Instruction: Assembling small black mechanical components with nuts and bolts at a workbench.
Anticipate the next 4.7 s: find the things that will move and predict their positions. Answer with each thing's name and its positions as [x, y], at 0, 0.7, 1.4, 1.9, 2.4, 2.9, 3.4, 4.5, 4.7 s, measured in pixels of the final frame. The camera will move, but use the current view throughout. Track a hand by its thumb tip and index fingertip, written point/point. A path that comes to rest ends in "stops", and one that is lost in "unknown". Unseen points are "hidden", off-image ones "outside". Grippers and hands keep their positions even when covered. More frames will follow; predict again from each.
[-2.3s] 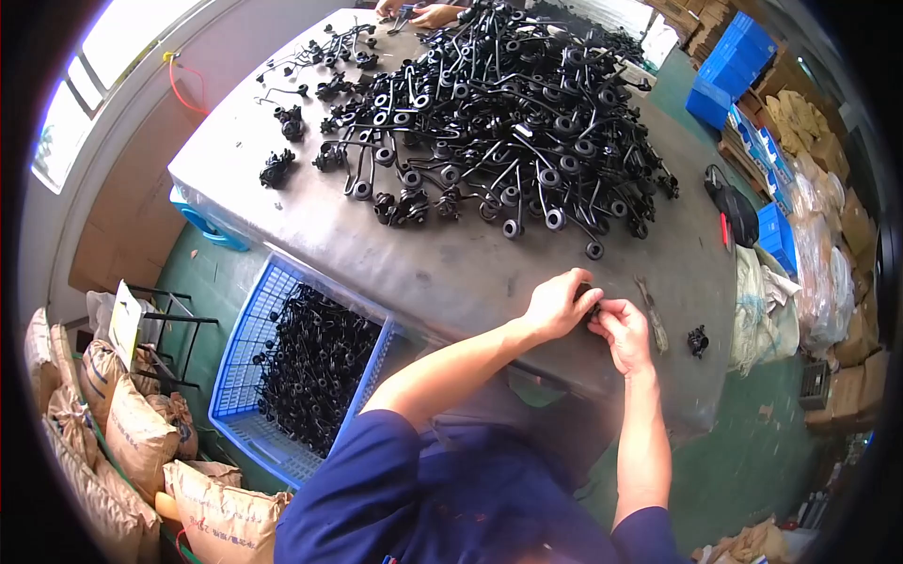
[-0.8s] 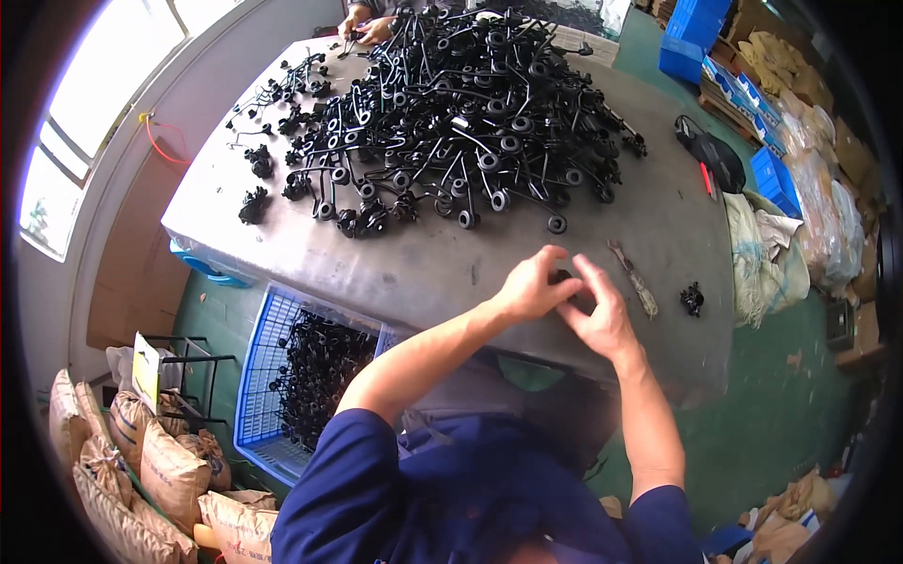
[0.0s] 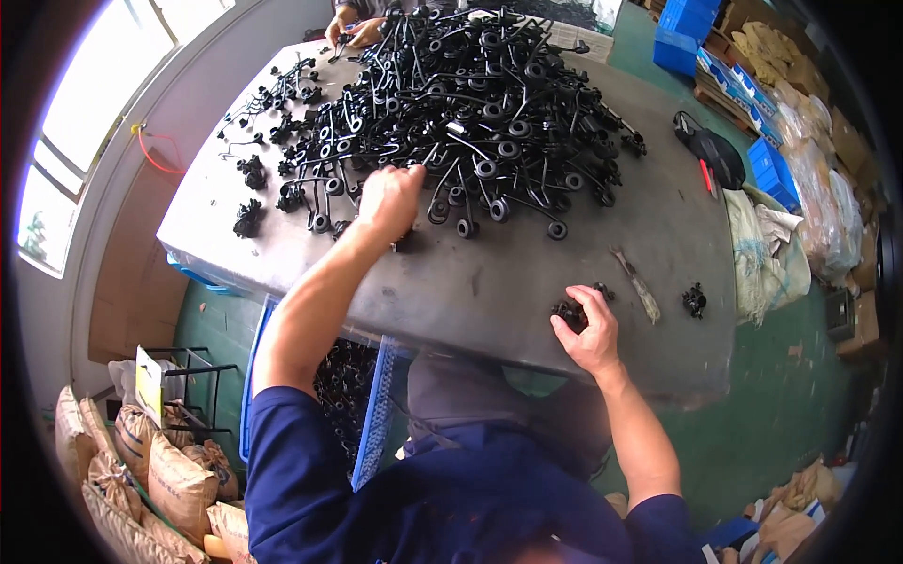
black U-shaped wire frame with coil springs: hidden [351, 179] [333, 158] [353, 225] [367, 247] [432, 260] [492, 287] [526, 297] [547, 302]
left hand: [410, 186]/[416, 178] [349, 118]/[346, 114] [317, 103]/[323, 99] [341, 176]/[347, 170] [355, 194]/[361, 190] [423, 199]/[432, 194] [507, 228]/[511, 232] [514, 286]/[512, 269] [536, 297]/[534, 274]
right hand: [558, 318]/[573, 291] [559, 317]/[574, 291] [445, 217]/[446, 191] [445, 226]/[441, 215] [439, 213]/[440, 207] [445, 252]/[444, 245] [484, 277]/[482, 274] [566, 313]/[570, 281] [575, 311]/[580, 282]

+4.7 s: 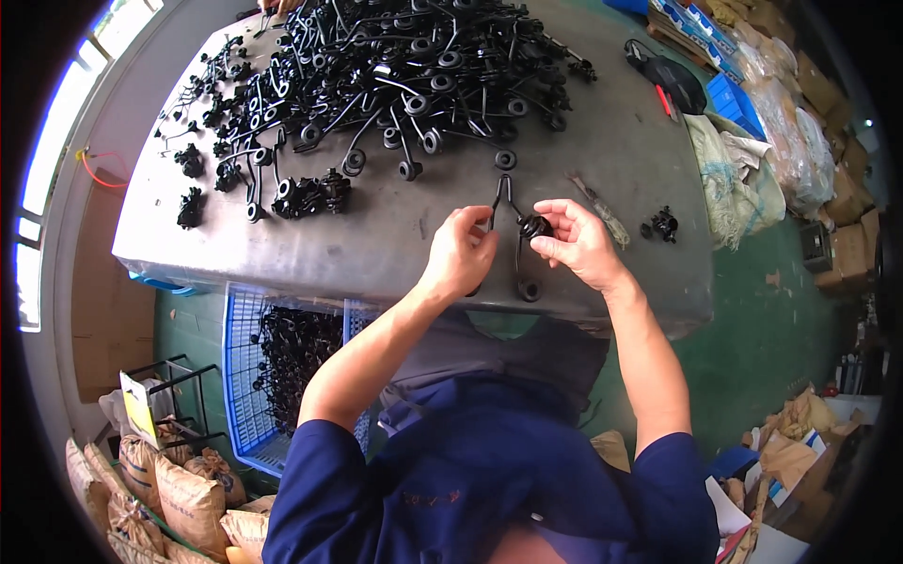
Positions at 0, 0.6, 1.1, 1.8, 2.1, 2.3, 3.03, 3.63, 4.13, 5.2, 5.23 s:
black bolted clamp: [533, 227] [515, 207] [501, 221] [504, 222] [507, 221] [508, 220] [505, 217] [506, 227] [506, 224] [495, 222] [495, 222]
small black clamp plate: [562, 220] [562, 220] [562, 220] [562, 220] [556, 218] [549, 216] [520, 227] hidden hidden hidden hidden
small black clamp washer: hidden hidden hidden hidden hidden hidden [563, 218] [551, 222] [523, 234] hidden hidden
small black nut: [576, 222] [576, 222] [576, 222] [576, 222] [576, 222] [576, 222] [576, 222] [576, 222] [576, 222] [518, 232] [516, 232]
left hand: [491, 232]/[486, 209] [498, 198]/[496, 195] [489, 215]/[491, 211] [501, 209]/[494, 199] [505, 212]/[495, 199] [498, 214]/[496, 197] [515, 227]/[498, 201] [505, 206]/[507, 202] [494, 191]/[509, 201] [507, 227]/[508, 206] [507, 227]/[508, 206]
right hand: [535, 242]/[536, 210] [504, 222]/[504, 198] [501, 235]/[502, 211] [572, 214]/[572, 200] [560, 221]/[560, 205] [550, 214]/[553, 209] [524, 240]/[527, 225] [554, 222]/[558, 213] [525, 245]/[527, 231] stops

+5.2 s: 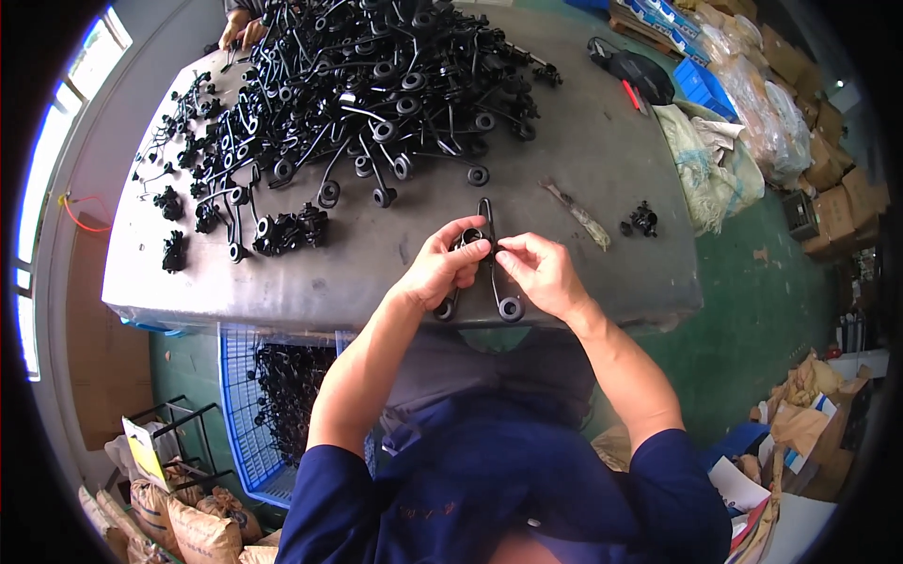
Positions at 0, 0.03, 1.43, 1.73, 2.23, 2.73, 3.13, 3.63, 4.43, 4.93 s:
black U-shaped wire frame with coil springs: [483, 265] [483, 265] [485, 263] [486, 263] [480, 250] [473, 250] [480, 244] [527, 317] [319, 417] hidden
black bolted clamp: [473, 241] [473, 241] [477, 241] [476, 243] [475, 231] [467, 224] [471, 227] hidden hidden hidden
wrench with wrapped handle: [577, 214] [577, 214] [577, 214] [577, 214] [585, 211] [535, 254] [546, 264] [568, 274] [573, 201] [566, 207]
left hand: [486, 244]/[485, 222] [486, 244]/[485, 222] [492, 246]/[488, 224] [494, 245]/[489, 224] [485, 232]/[474, 211] [467, 222]/[451, 205] [493, 232]/[478, 207] [508, 367]/[527, 327] [324, 429]/[323, 417] [278, 310]/[269, 299]
right hand: [505, 254]/[505, 244] [505, 255]/[504, 245] [505, 236]/[507, 261] [505, 242]/[510, 257] [594, 225]/[601, 213] [551, 278]/[558, 268] [562, 279]/[566, 269] [592, 214]/[582, 235] [587, 222]/[597, 214] [577, 232]/[586, 223]

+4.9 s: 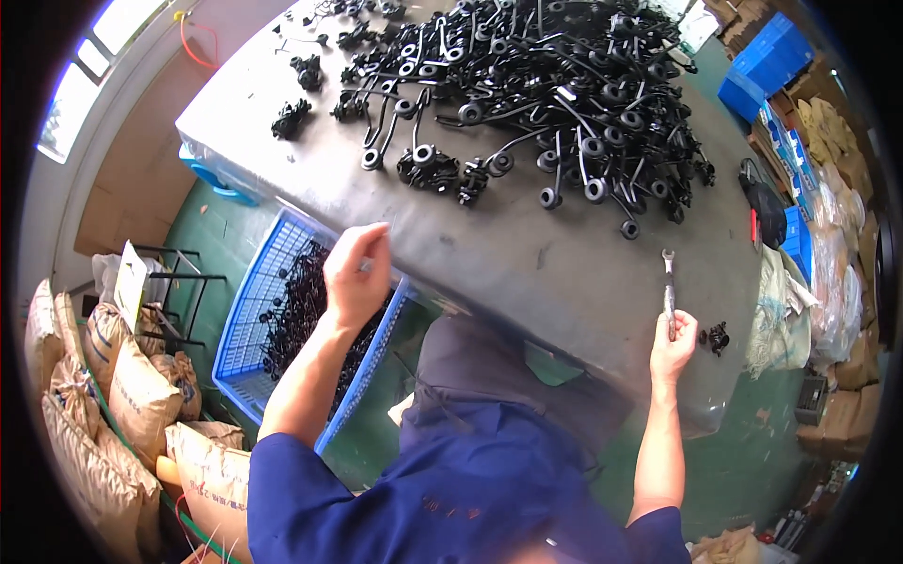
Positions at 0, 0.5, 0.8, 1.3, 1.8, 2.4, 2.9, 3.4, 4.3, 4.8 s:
black U-shaped wire frame with coil springs: hidden hidden hidden [573, 66] [664, 204] [595, 286] [589, 284] [625, 310] [669, 295] [669, 295]
black bolted clamp: [473, 182] [473, 182] [473, 182] [473, 182] [473, 182] [473, 182] [484, 199] [494, 216] [657, 315] [646, 307]
wrench with wrapped handle: [670, 292] [663, 292] [661, 290] [661, 292] [668, 292] [673, 296] [680, 314] stops
left hand: [385, 240]/[384, 225] [512, 138]/[510, 102] [524, 111]/[523, 75] [582, 62]/[574, 52] [656, 262]/[699, 235] [568, 291]/[596, 282] [479, 198]/[490, 169] [487, 225]/[491, 194] [657, 306]/[656, 288] [642, 297]/[641, 279]
right hand: [664, 316]/[674, 313] [657, 315]/[667, 312] [656, 315]/[665, 313] [657, 314]/[665, 313] [669, 315]/[677, 312] [678, 321]/[686, 316] [641, 327]/[659, 308] [621, 343]/[635, 327] [660, 326]/[657, 327] [651, 315]/[645, 312]

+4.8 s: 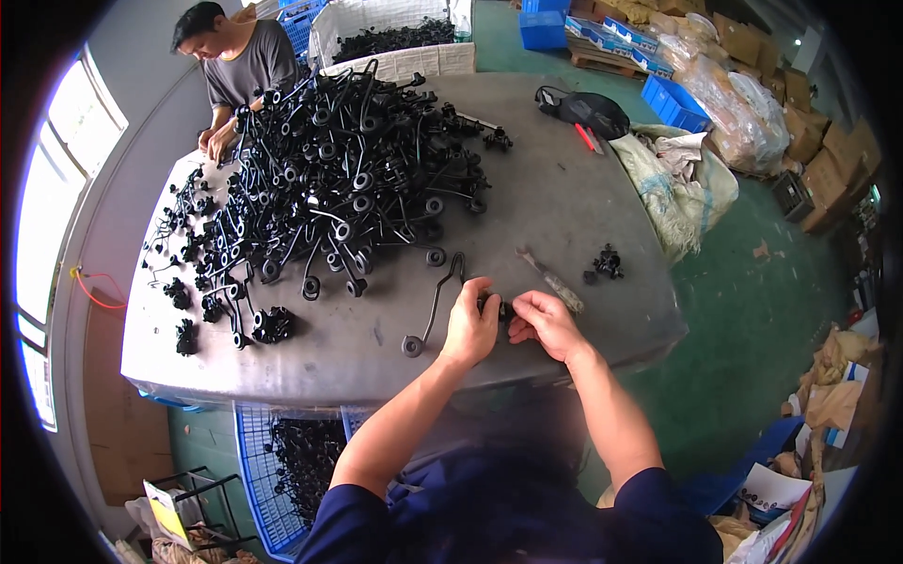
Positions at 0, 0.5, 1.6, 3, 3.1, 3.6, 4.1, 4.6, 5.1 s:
black U-shaped wire frame with coil springs: [446, 302] [446, 302] [446, 302] [465, 324] [463, 327] [460, 330] [463, 327] [470, 325] [472, 326]
black bolted clamp: [495, 307] [494, 306] [501, 311] [496, 316] [488, 322] [474, 306] stops
small black clamp plate: hidden hidden hidden hidden hidden hidden hidden [531, 294] [493, 303]
left hand: [496, 298]/[487, 283] [493, 295]/[483, 282] [503, 305]/[491, 283] [469, 316]/[473, 316] [470, 307]/[478, 314] [457, 298]/[459, 296] [462, 294]/[465, 284] [476, 300]/[465, 284] [460, 299]/[462, 284]
right hand: [516, 305]/[512, 305] [517, 306]/[512, 301] [528, 319]/[525, 292] [510, 320]/[505, 298] [505, 321]/[498, 301] [471, 319]/[470, 294] [470, 320]/[469, 288] [531, 300]/[539, 288] [496, 303]/[500, 302]

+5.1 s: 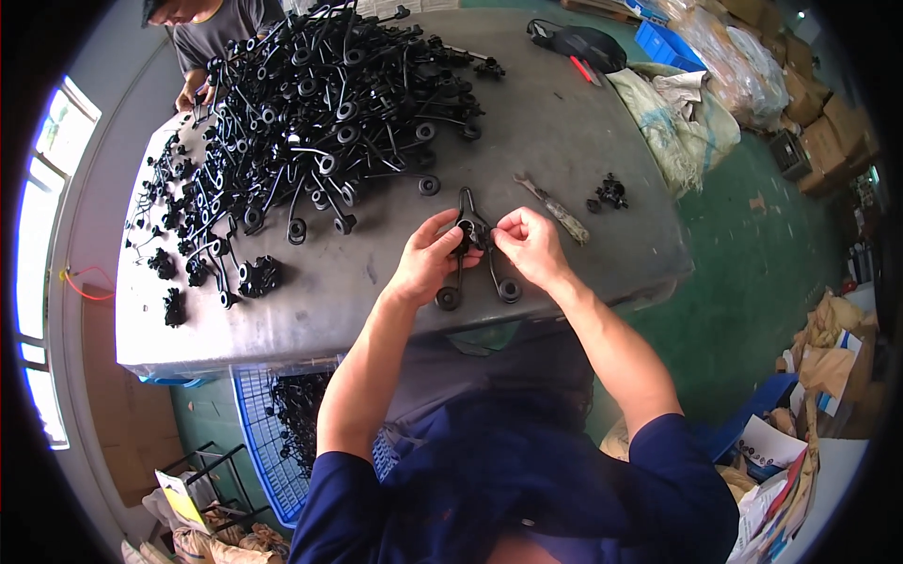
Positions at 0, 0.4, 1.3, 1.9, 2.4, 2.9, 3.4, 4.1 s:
black bolted clamp: [471, 235] [467, 231] [468, 235] [451, 239] [445, 240] [455, 239] [462, 241] [465, 237]
small black nut: hidden [536, 226] [536, 226] [536, 226] [536, 226] [507, 222] [477, 235] [484, 235]
left hand: [457, 228]/[458, 214] [480, 232]/[458, 214] [458, 202]/[467, 212] [431, 205]/[457, 215] [424, 208]/[452, 216] [434, 206]/[461, 214] [446, 208]/[465, 218] [451, 206]/[466, 216]
right hand: [495, 232]/[500, 231] [495, 240]/[493, 231] [506, 231]/[510, 222] [468, 290]/[482, 232] [472, 285]/[467, 247] [508, 231]/[507, 221] [479, 233]/[481, 232] [486, 232]/[490, 232]

